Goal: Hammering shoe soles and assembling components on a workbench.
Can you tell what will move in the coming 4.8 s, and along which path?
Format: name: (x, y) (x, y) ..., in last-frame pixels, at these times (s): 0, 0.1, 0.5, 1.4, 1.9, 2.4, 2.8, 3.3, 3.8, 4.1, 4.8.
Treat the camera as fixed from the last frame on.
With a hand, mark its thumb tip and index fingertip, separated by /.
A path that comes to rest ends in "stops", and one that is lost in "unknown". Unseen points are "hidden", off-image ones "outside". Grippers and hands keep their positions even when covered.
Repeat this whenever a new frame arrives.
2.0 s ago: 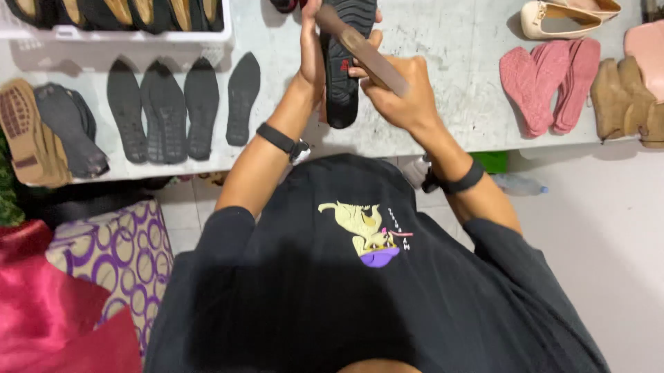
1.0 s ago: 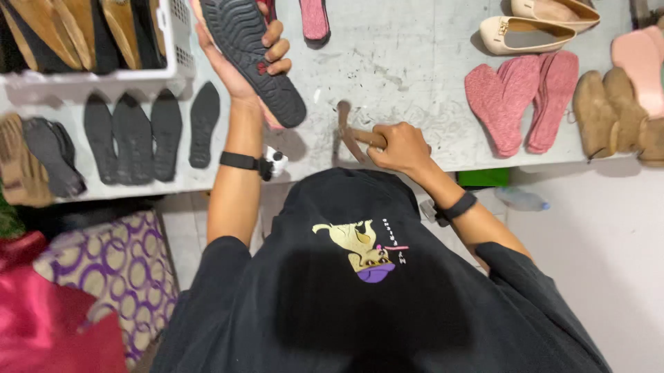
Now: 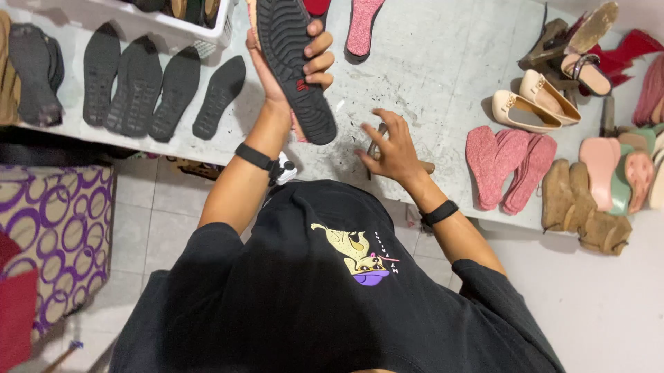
black sole with pink insole attached: (296, 64) (301, 61) (281, 76) (353, 48) (355, 41) (358, 29) (359, 19) (337, 46) stops
left hand: (248, 28)/(305, 37) (247, 22)/(302, 31) (237, 35)/(266, 44) outside outside (376, 3)/outside (388, 14)/outside (277, 115)/(282, 104) (320, 138)/(326, 134) (407, 178)/(417, 172) (468, 224)/(493, 207)
right hand: (361, 151)/(363, 126) (332, 143)/(329, 127) (288, 135)/(292, 130) (368, 65)/(382, 52) (371, 52)/(385, 41) (367, 48)/(384, 29) (376, 50)/(391, 25) (367, 158)/(373, 147) (396, 223)/(401, 219) (448, 231)/(454, 226) (484, 224)/(497, 213)

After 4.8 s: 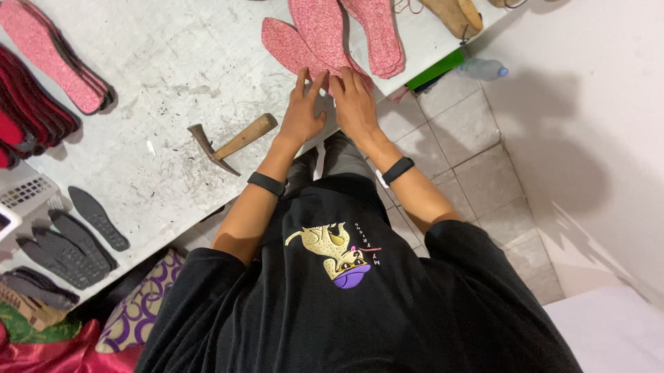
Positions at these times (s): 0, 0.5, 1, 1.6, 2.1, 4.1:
pink insole with tan underside: (296, 52) (303, 55) (195, 137) (171, 168) (154, 181) (33, 238)
black pointed rubber outsole: (62, 255) (62, 255) (62, 255) (62, 255) (62, 255) (98, 257)
left hand: (323, 117)/(324, 72) (273, 137)/(263, 114) (200, 209)/(184, 198) (182, 211)/(169, 193) (189, 225)/(179, 200) (124, 262)/(102, 268)
right hand: (338, 99)/(331, 76) (333, 102)/(327, 73) (214, 159)/(207, 152) (193, 196)/(184, 179) (182, 212)/(168, 197) unknown

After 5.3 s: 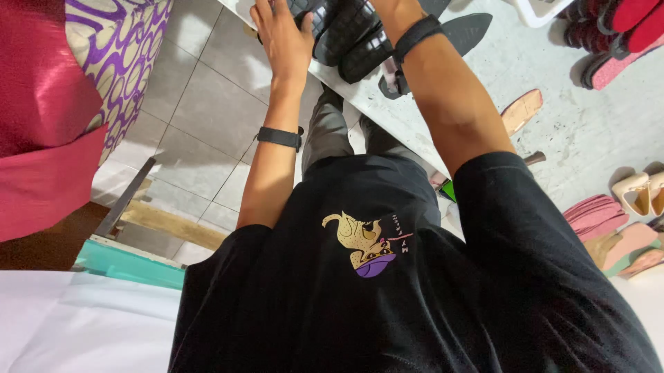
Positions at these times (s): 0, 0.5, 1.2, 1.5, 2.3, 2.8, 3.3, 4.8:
black pointed rubber outsole: (348, 23) (343, 26) (420, 106) (485, 182) (494, 157) (493, 144) (491, 142) (592, 184)
left hand: (311, 17)/outside (302, 7)/outside (394, 114)/(408, 87) (441, 183)/(472, 166) (472, 165)/(489, 135) (474, 149)/(496, 121) (466, 143)/(502, 120) (615, 186)/(619, 176)

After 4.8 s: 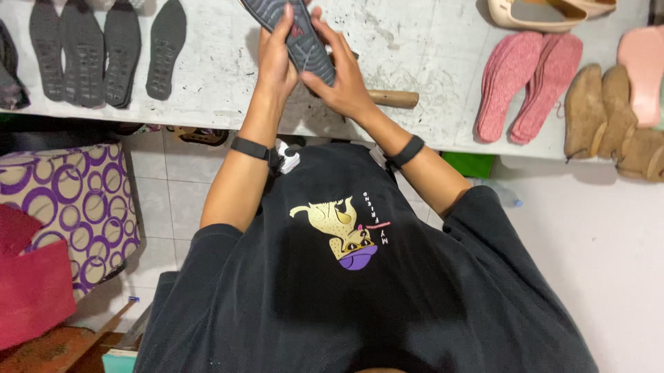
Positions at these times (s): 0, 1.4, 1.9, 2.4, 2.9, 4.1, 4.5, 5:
wooden-handled hammer: (386, 98) (306, 61) (321, 34) (323, 81) (316, 77) (294, 70) (290, 87) (326, 97)
black pointed rubber outsole: (295, 29) (185, 35) (220, 48) (259, 72) (251, 65) (163, 47) (198, 39) (210, 35)
left hand: (284, 9)/outside (196, 51)/(204, 5) (233, 64)/outside (273, 73)/(238, 13) (262, 63)/outside (172, 51)/outside outside unknown
right hand: (309, 69)/(318, 22) (254, 91)/(259, 83) (277, 73)/(285, 69) (324, 110)/(327, 101) (317, 107)/(316, 99) (232, 106)/(243, 100) (263, 119)/(267, 113) (331, 120)/(333, 112)

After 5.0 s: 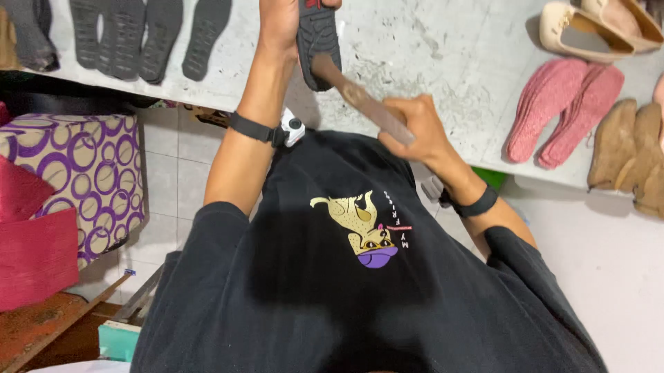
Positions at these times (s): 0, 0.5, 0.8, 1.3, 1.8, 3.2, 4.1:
wooden-handled hammer: (365, 104) (363, 97) (345, 78) (317, 63) (376, 15) (374, 68) (322, 90)
black pointed rubber outsole: (281, 32) (295, 29) (304, 27) (284, 31) (312, 19) outside outside
right hand: (383, 126)/(385, 119) (383, 128)/(383, 119) (351, 114)/(357, 107) (315, 89)/(317, 75) (362, 55)/(370, 52) (380, 100)/(383, 89) (325, 109)/(331, 100)

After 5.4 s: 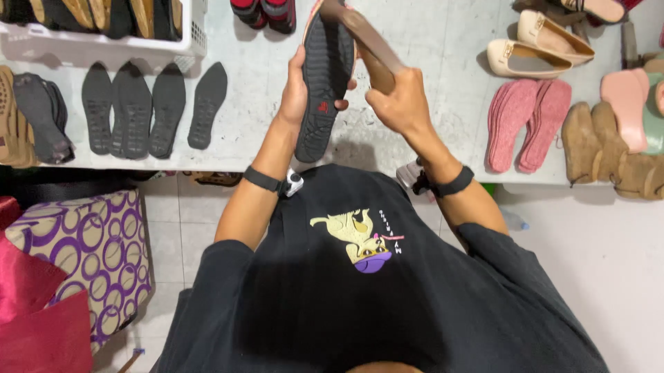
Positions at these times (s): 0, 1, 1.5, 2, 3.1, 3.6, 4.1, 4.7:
wooden-handled hammer: (371, 52) (346, 141) (342, 148) (359, 124) (373, 91) (357, 154) (367, 175) (405, 143)
black pointed rubber outsole: (325, 83) hidden hidden (314, 69) (337, 98) (320, 104) (306, 91) (323, 63)
right hand: (375, 83)/(382, 77) (358, 161)/(363, 156) (357, 166)/(360, 158) (369, 141)/(373, 135) (394, 111)/(389, 97) (379, 167)/(375, 155) (384, 190)/(388, 186) (405, 157)/(418, 150)

